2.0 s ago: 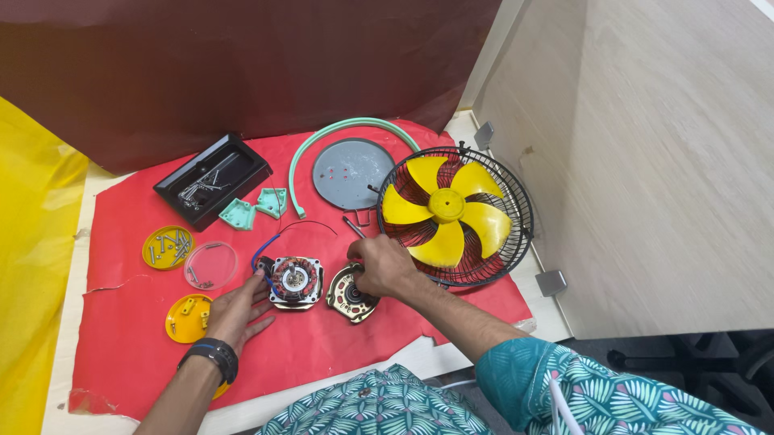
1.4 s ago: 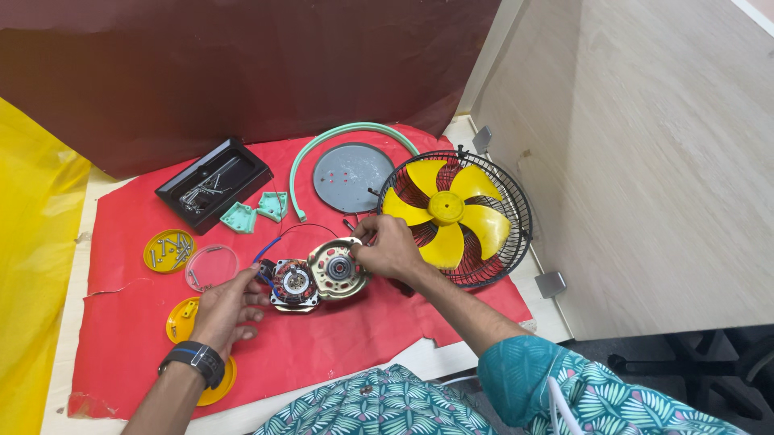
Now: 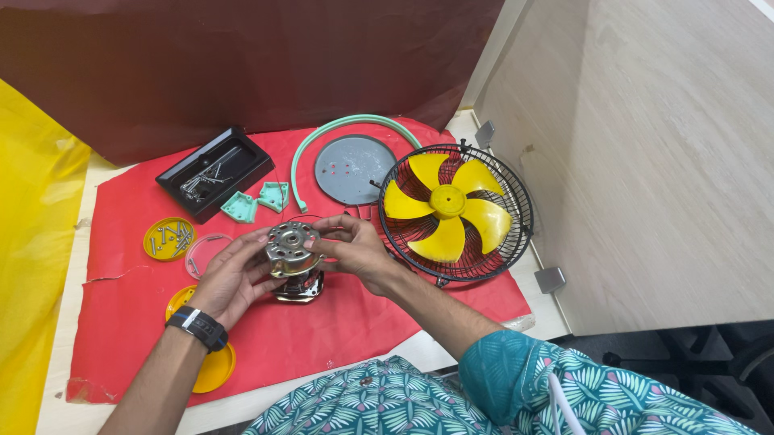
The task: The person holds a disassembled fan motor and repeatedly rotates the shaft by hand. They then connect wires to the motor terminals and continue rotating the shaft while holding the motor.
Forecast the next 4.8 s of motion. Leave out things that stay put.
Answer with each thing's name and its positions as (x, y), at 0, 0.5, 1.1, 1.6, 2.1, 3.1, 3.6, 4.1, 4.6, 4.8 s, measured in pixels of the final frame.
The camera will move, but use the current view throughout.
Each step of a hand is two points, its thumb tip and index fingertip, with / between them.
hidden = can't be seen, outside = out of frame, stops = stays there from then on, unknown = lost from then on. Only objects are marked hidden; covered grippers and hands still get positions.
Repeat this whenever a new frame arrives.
left hand: (259, 240)/(271, 233) (257, 240)/(272, 232) (274, 255)/(273, 233) (268, 254)/(262, 237) (272, 254)/(266, 239) (276, 255)/(273, 249) (273, 255)/(262, 239) (273, 253)/(268, 242) (260, 249)/(266, 242) (261, 248)/(267, 241)
right hand: (309, 245)/(314, 228) (303, 249)/(313, 225) (312, 242)/(316, 226) (302, 250)/(302, 230) (302, 247)/(301, 233) (298, 248)/(308, 231) (296, 250)/(307, 230) (296, 251)/(303, 230) (302, 265)/(293, 226) (293, 289)/(285, 225)

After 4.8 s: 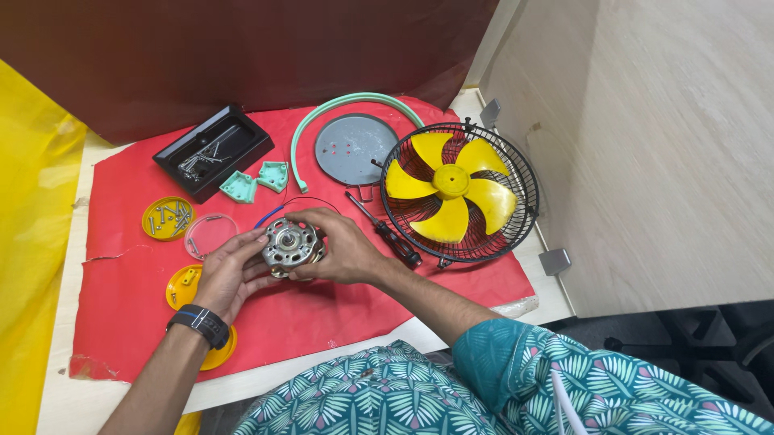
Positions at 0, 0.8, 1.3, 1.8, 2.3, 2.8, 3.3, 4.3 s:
left hand: (261, 238)/(268, 231) (250, 259)/(264, 231) (256, 232)/(266, 234) (266, 235)/(262, 240) (252, 250)/(267, 250) (251, 252)/(269, 254) (267, 238)/(274, 249) (283, 247)/(282, 268)
right hand: (294, 280)/(285, 215) (297, 283)/(298, 227) (309, 283)/(285, 225) (297, 286)/(286, 209) (305, 278)/(283, 228) (289, 281)/(304, 223) (302, 287)/(282, 224) (289, 289)/(302, 235)

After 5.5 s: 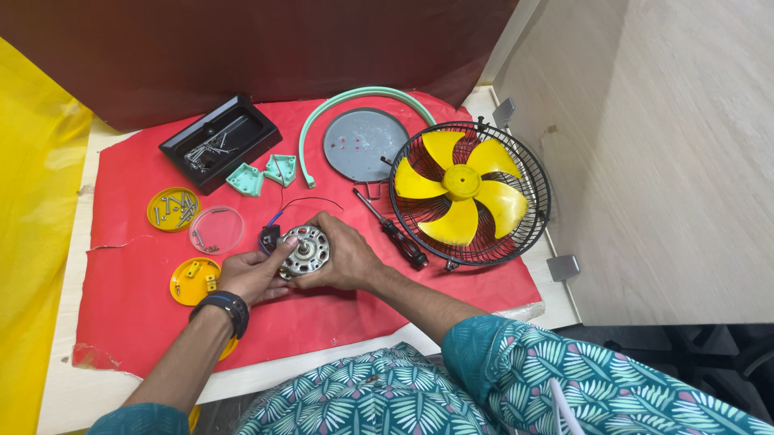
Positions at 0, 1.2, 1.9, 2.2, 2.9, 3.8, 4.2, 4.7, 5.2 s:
left hand: (292, 241)/(287, 266) (294, 250)/(285, 250) (297, 252)/(289, 256) (298, 254)/(296, 249) (297, 256)/(295, 250) (293, 252)/(298, 249) (293, 258)/(298, 251) (296, 254)/(297, 251) (289, 257)/(288, 261)
right hand: (296, 284)/(310, 232) (337, 244)/(333, 235) (338, 244)/(330, 237) (338, 239)/(333, 237) (340, 242)/(334, 232) (324, 258)/(322, 233) (323, 261)/(321, 229) (324, 249)/(320, 234) (327, 247)/(330, 234)

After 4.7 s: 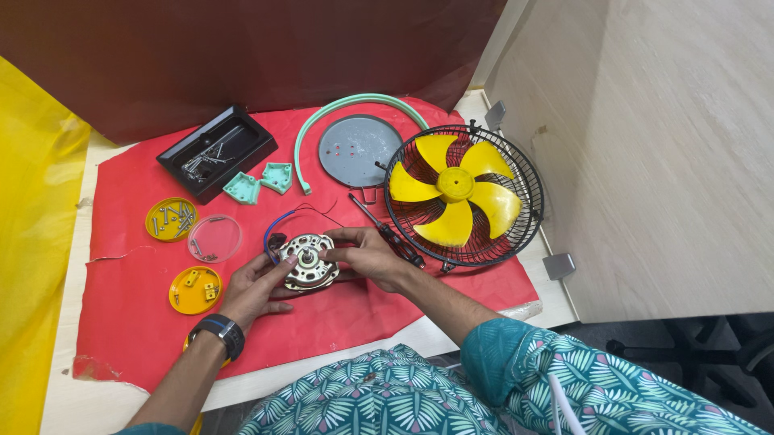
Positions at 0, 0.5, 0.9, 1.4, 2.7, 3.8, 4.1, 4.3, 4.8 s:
left hand: (293, 260)/(293, 257) (286, 263)/(284, 268) (261, 262)/(271, 271) (217, 245)/(209, 245) (312, 243)/(308, 234) (327, 275)/(307, 233) stops
right hand: (321, 254)/(316, 240) (324, 252)/(326, 240) (349, 241)/(347, 235) (350, 247)/(346, 249) (328, 233)/(321, 231) (328, 234)/(328, 235) (325, 232)/(323, 235) stops

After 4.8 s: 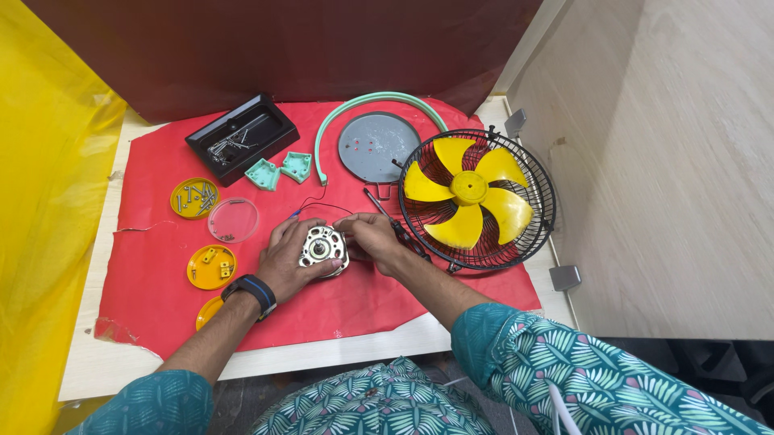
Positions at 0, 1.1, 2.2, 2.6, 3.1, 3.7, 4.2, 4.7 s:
perforated metal motor end cover: (324, 250) (330, 246) (337, 224) stops
motor body with shaft and wires: (325, 261) (332, 257) (318, 229) (318, 232) (320, 231) (320, 231) (321, 233) (319, 226)
left hand: (339, 268)/(323, 225) (329, 243)/(318, 240) (306, 236)/(306, 230) (305, 234)/(300, 221) (308, 235)/(301, 220) (301, 236)/(308, 225) (298, 237)/(306, 228) (321, 244)/(305, 226)
right hand: (340, 225)/(335, 228) (350, 228)/(341, 233) (333, 228)/(345, 215) (330, 228)/(341, 217) (334, 229)/(344, 223) (334, 228)/(347, 222) (332, 236)/(350, 225) (330, 245)/(358, 217)

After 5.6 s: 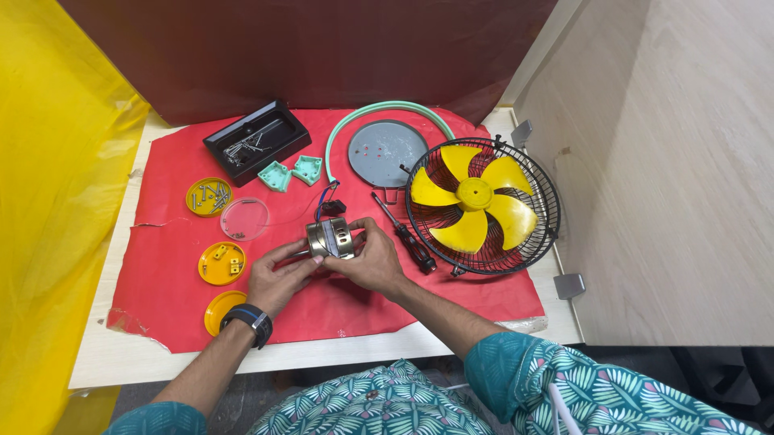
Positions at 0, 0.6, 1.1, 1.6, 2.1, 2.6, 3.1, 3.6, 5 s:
perforated metal motor end cover: (342, 238) (338, 240) (340, 241) (346, 240) (344, 243) (341, 241) (333, 231) stops
small metal screw: hidden hidden hidden hidden (190, 197) (318, 265) (324, 261) stops
left hand: (315, 262)/(305, 242) (276, 250)/(276, 244) (228, 224)/(221, 217) (201, 207)/(198, 196) (201, 191)/(192, 194) (308, 261)/(307, 259) (319, 259)/(317, 260) stops
right hand: (326, 263)/(353, 228) (322, 269)/(350, 223) (326, 269)/(349, 222) (333, 269)/(349, 223) (330, 272)/(347, 226) (329, 270)/(349, 227) (328, 267)/(328, 254) (329, 258)/(331, 248) (331, 262)/(325, 253)

